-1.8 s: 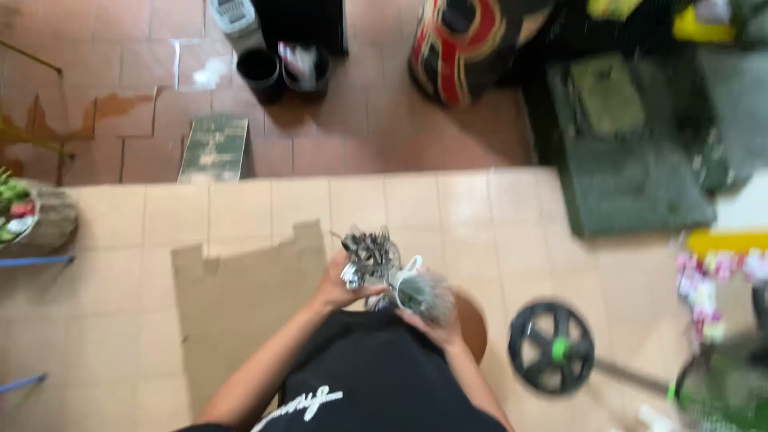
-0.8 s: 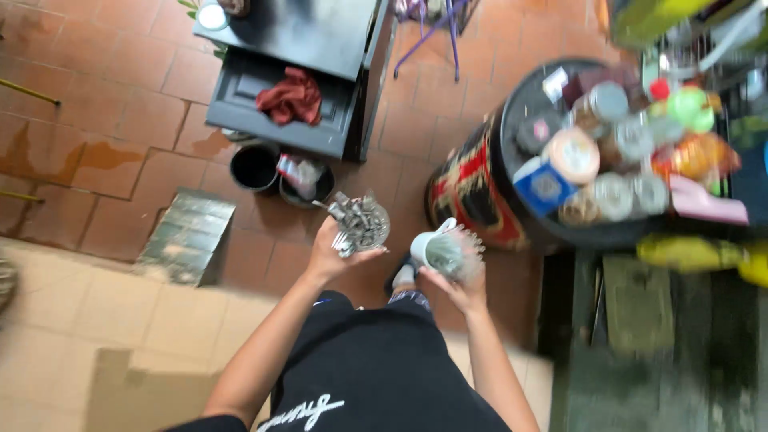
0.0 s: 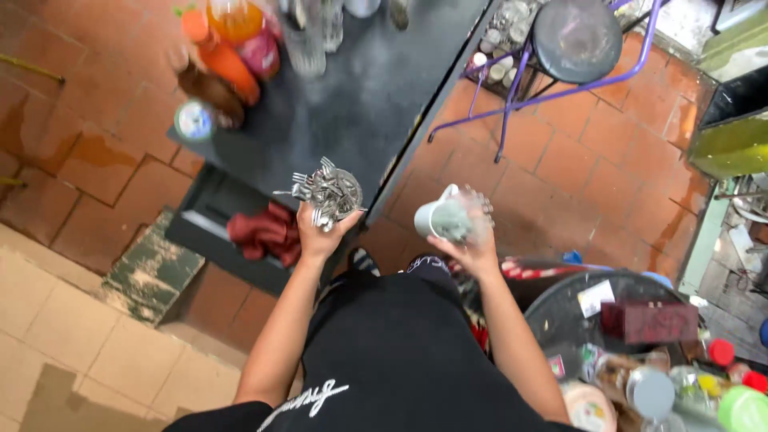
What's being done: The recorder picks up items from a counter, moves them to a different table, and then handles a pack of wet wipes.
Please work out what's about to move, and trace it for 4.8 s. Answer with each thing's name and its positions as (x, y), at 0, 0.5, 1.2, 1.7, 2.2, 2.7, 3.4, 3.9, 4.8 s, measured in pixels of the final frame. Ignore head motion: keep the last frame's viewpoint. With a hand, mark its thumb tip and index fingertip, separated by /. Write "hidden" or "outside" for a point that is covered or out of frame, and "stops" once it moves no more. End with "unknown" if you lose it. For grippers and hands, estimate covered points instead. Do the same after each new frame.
glass holder of metal forks: (330, 194) (293, 105) (281, 87) (286, 79) (286, 79) hidden hidden hidden hidden
white mug with utensils: (448, 218) outside outside outside hidden hidden hidden hidden hidden
left hand: (360, 213)/(339, 192) (323, 107)/(301, 108) (313, 83)/(272, 95) (341, 172)/(324, 165) (291, 375)/(276, 379) outside outside outside outside
right hand: (432, 241)/(455, 205) (443, 32)/outside outside (423, 139)/(410, 137) (350, 293)/(340, 298) (269, 404)/(260, 409) outside outside outside

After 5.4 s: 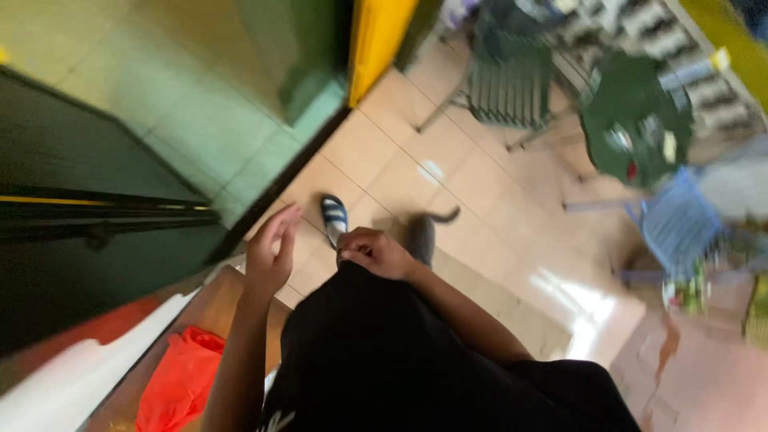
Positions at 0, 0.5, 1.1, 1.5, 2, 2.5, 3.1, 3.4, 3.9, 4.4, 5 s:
left hand: (293, 224)/(295, 202) (112, 83)/(100, 53) outside outside outside outside outside outside outside outside outside
right hand: (347, 254)/(346, 256) (183, 85)/(198, 89) outside outside outside outside outside outside outside outside outside

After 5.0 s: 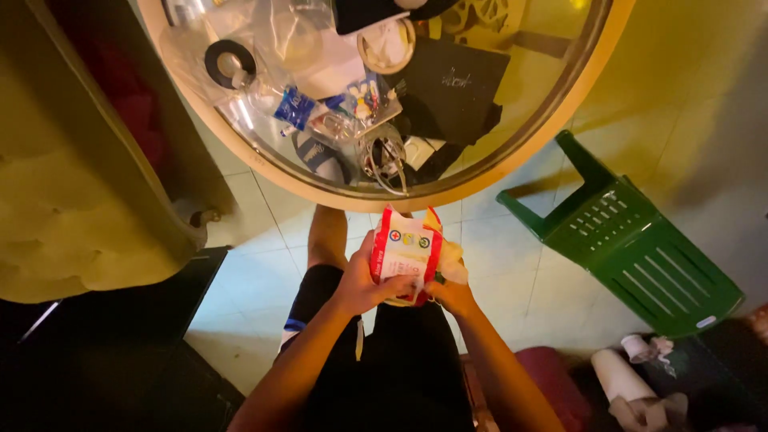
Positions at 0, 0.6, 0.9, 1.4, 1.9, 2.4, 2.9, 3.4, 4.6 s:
red and white wet wipes pack: (406, 254) (331, 180) (328, 165) (315, 170) stops
crumpled white wipe: (451, 260) (455, 104) (420, 42) (500, 118) (496, 160) (341, 74) (235, 117) (177, 143) (341, 197)
white masking tape roll: (386, 43) (386, 43) (385, 38) (467, 88) (465, 94) stops
clear plastic bag with food scrap: (258, 42) (258, 42) (258, 42) (258, 42) (269, 48) (261, 55) (226, 53) (172, 41) (134, 165)
black tape roll: (229, 64) (229, 64) (229, 64) (229, 64) (229, 64) (229, 64) (218, 69) hidden (165, 82)
left hand: (408, 278)/(398, 234) (341, 193)/(324, 173) (335, 185)/(309, 165) (272, 163)/(256, 148) (222, 73)/(196, 66) (190, 89)/(187, 90) (184, 89)/(181, 85) (197, 102)/(169, 75) (193, 197)/(185, 198)
right hand: (416, 285)/(416, 238) (444, 107)/(447, 96) (413, 44)/(422, 31) (494, 119)/(507, 102) (485, 153)/(494, 147) (358, 79)/(357, 33) (248, 114)/(234, 88) (182, 123)/(174, 109) (329, 199)/(324, 194)

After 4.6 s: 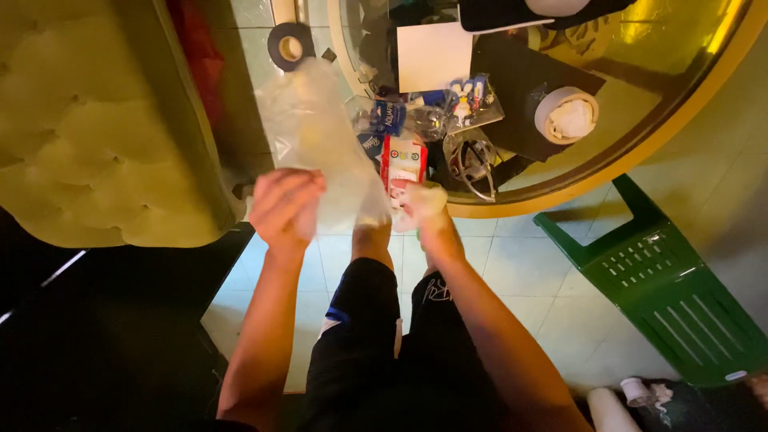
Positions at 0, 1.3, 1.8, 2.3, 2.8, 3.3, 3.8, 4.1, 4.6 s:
red and white wet wipes pack: (403, 166) (403, 177) (401, 179) (409, 188) (425, 271) (388, 411) outside outside outside
crumpled white wipe: (422, 202) (418, 200) (412, 208) (421, 207) (462, 275) (454, 400) outside outside outside
clear plastic bag with food scrap: (314, 144) (338, 190) (349, 189) (356, 206) (363, 277) (314, 425) outside outside outside
left hand: (321, 182)/(319, 183) (304, 218)/(304, 208) (313, 217)/(312, 207) (345, 231)/(344, 224) (349, 280)/(348, 275) (303, 399)/(300, 387) outside outside outside
right hand: (413, 202)/(406, 195) (404, 201)/(408, 194) (416, 212)/(432, 189) (425, 209)/(428, 196) (455, 272)/(454, 264) (425, 400)/(441, 401) outside outside outside

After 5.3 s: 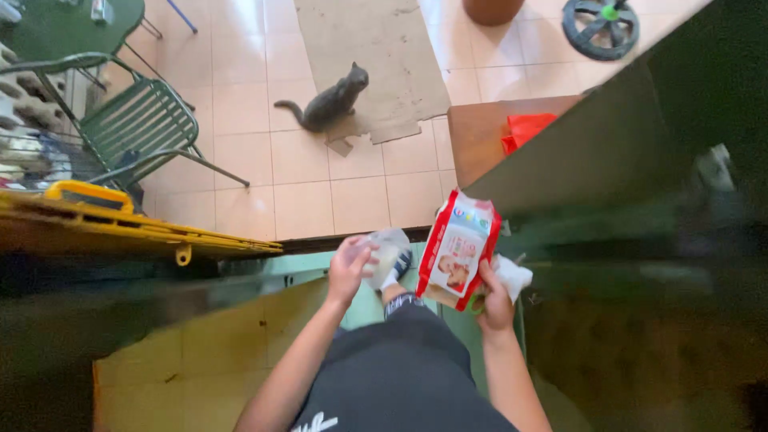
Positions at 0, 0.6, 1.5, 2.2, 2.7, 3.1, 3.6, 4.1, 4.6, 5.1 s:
red and white wet wipes pack: (458, 250) (467, 67) outside outside outside outside outside outside outside outside
green-handled scissors: (476, 304) (487, 124) outside outside outside outside outside outside outside outside
crumpled white wipe: (512, 276) (519, 77) outside outside outside outside outside outside outside outside
clear plastic bag with food scrap: (384, 254) (395, 50) outside outside outside outside outside outside outside outside
left hand: (367, 249)/(367, 239) (384, 43)/(382, 40) outside outside outside outside outside outside outside outside
right hand: (483, 258)/(471, 249) (493, 70)/(485, 66) outside outside outside outside outside outside outside outside

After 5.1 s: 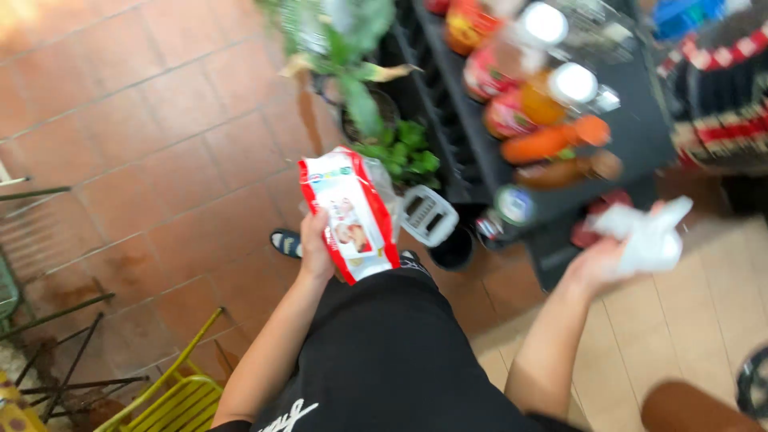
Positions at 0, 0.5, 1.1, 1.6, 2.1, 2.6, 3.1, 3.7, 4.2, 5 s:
red and white wet wipes pack: (348, 216) (98, 154) outside outside outside outside outside outside outside outside
crumpled white wipe: (646, 236) (240, 173) outside outside outside outside outside outside outside outside
clear plastic bag with food scrap: (383, 192) (125, 107) outside outside outside outside outside outside outside outside
left hand: (321, 213)/(337, 197) (49, 152)/(95, 132) outside outside outside outside outside outside outside outside
right hand: (638, 228)/(655, 213) (218, 159)/(216, 153) outside outside outside outside outside outside outside outside

